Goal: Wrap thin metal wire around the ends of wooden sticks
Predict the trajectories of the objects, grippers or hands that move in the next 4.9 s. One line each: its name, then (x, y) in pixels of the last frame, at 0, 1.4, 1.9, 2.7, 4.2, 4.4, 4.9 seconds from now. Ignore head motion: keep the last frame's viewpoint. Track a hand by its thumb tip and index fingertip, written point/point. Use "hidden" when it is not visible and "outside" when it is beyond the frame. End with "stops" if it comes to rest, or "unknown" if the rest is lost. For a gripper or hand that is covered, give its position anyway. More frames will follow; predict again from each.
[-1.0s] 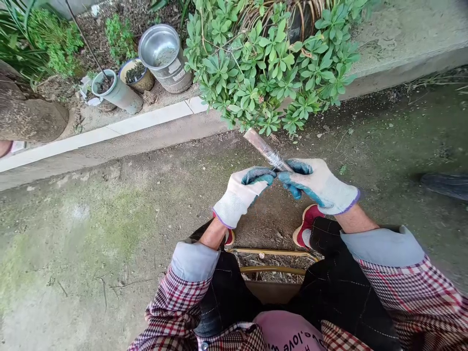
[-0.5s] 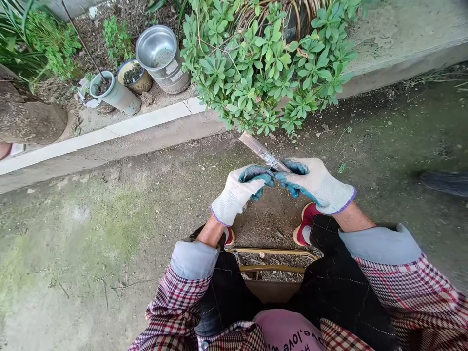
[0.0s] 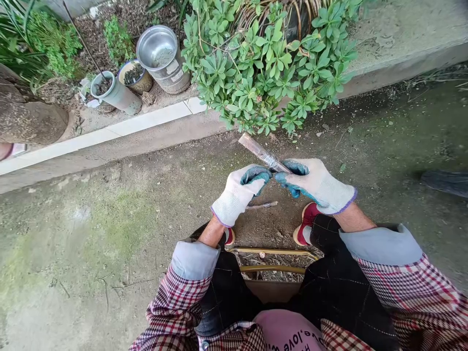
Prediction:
thick wooden stick with wire coil: (279, 167) (280, 166) (277, 166) (285, 170) (280, 188) (275, 203) (280, 170)
thin wooden stick with wire coil: (262, 206) (261, 203) (259, 202) (257, 201) (259, 202) (263, 197) (262, 196)
thin metal wire: (271, 171) (271, 170) (270, 170) (276, 175) (268, 186) (264, 199) (268, 172)
left hand: (266, 179)/(268, 177) (267, 178)/(271, 179) (266, 177)/(270, 177) (266, 180)/(267, 181) (261, 184)/(262, 184) (260, 192)/(260, 194) (257, 182)/(264, 180)
right hand: (275, 178)/(288, 181) (277, 178)/(287, 180) (274, 178)/(288, 182) (282, 184)/(284, 183) (279, 199)/(280, 197) (282, 211)/(288, 208) (281, 179)/(284, 180)

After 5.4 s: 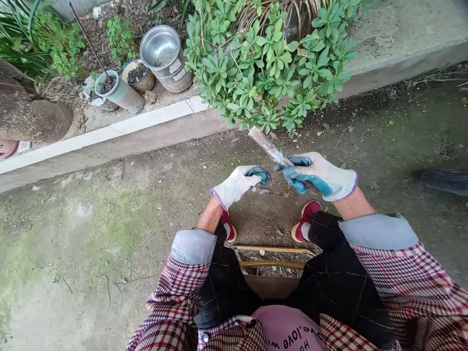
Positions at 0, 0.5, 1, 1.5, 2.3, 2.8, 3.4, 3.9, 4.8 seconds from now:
thick wooden stick with wire coil: (286, 164) (279, 191) (283, 164) (290, 160) (289, 156) (286, 159) (288, 156) (276, 189) (277, 181)
thin wooden stick with wire coil: (262, 191) (262, 192) (263, 192) hidden hidden (251, 179) (250, 182) (249, 184) hidden
thin metal wire: (274, 170) (266, 189) (273, 169) (274, 167) (265, 154) (267, 159) (273, 162) (263, 185) (265, 178)
left hand: (264, 178)/(267, 181) (259, 183)/(261, 185) (262, 178)/(269, 178) (264, 177)/(266, 181) (257, 171)/(259, 170) (255, 170)/(258, 169) (259, 174)/(265, 172) (255, 175)/(259, 175) (262, 175)/(262, 176)
right hand: (280, 174)/(277, 172) (285, 196)/(289, 196) (275, 171)/(281, 174) (287, 171)/(281, 170) (283, 169)/(277, 167) (281, 168)/(277, 166) (282, 167)/(278, 166) (282, 196)/(289, 196) (278, 192)/(276, 190)

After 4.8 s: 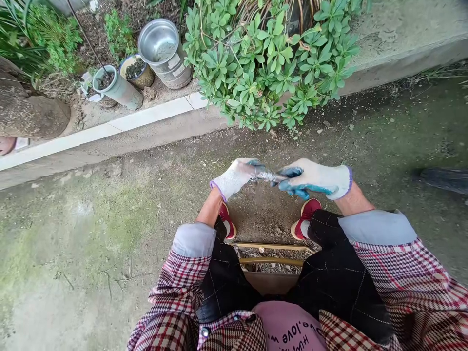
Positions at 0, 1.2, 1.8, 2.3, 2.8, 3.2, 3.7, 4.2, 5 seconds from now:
thick wooden stick with wire coil: (277, 178) (276, 164) (293, 154) (314, 153) (329, 148) (335, 145) (329, 146) (327, 147) (323, 150)
thin wooden stick with wire coil: hidden (251, 186) (279, 171) (279, 175) (253, 166) (242, 167) (229, 170) (219, 170) hidden
thin metal wire: (265, 175) (268, 165) (283, 158) (291, 148) (288, 138) (286, 135) (276, 133) (268, 137) (267, 142)
left hand: (262, 172)/(262, 173) (268, 164)/(262, 162) (262, 180)/(266, 158) (285, 188)/(285, 175) (263, 158)/(264, 151) (243, 143)/(252, 150) (230, 140)/(238, 145) (206, 137)/(223, 145) unknown
right hand: (278, 189)/(277, 187) (271, 174)/(274, 173) (283, 153)/(283, 152) (311, 132)/(299, 141) (325, 133)/(314, 137) (332, 124)/(323, 132) (326, 126)/(317, 133) (325, 133)/(313, 137) (324, 133)/(309, 137)

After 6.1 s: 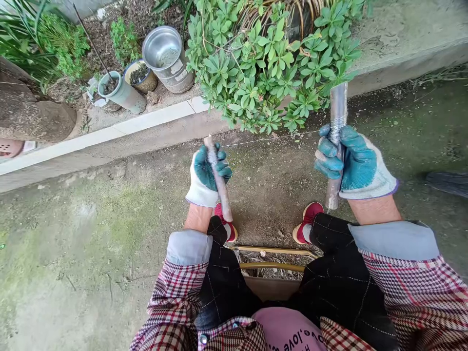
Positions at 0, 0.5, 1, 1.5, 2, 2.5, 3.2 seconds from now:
thick wooden stick with wire coil: (337, 146) (328, 153) (301, 164) (302, 163) (323, 150) (318, 151) (307, 154)
thin wooden stick with wire coil: (219, 179) (271, 189) (273, 192) (249, 203) stops
thin metal wire: (271, 139) (297, 153) (285, 162) (276, 164) (283, 159) (282, 161) (266, 153)
left hand: (206, 139)/(219, 148) (252, 172)/(251, 167) (282, 172)/(283, 166) (262, 179)/(262, 178) (253, 180)/(262, 178) (254, 182)/(262, 179) (237, 161)/(237, 164)
right hand: (338, 131)/(326, 133) (323, 142)/(311, 143) (291, 156)/(291, 159) (290, 163)/(298, 157) (307, 141)/(316, 141) (304, 145)/(310, 142) (291, 153)/(301, 147)

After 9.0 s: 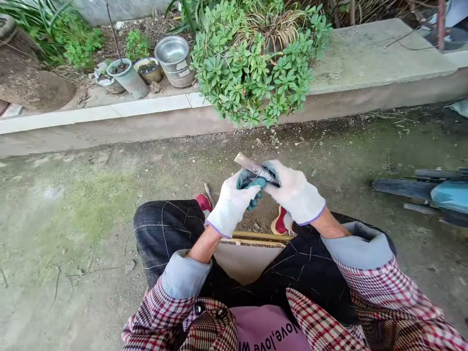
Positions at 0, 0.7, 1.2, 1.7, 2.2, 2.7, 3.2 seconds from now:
thick wooden stick with wire coil: (271, 178) (269, 185) (261, 188) (276, 174) (293, 159) (290, 160) (302, 155)
thin metal wire: (262, 176) (253, 191) (242, 191) (249, 189) (257, 185) (253, 186) (274, 205)
left hand: (267, 182)/(261, 181) (243, 208)/(246, 202) (232, 210)/(234, 206) (234, 216)/(237, 216) (231, 228)/(235, 224) (226, 226)/(227, 221) (258, 238)/(263, 237)
right hand: (264, 184)/(260, 174) (259, 188)/(260, 184) (247, 195)/(259, 189) (261, 174)/(266, 170) (278, 156)/(282, 152) (280, 159)/(279, 153) (293, 145)/(293, 147)

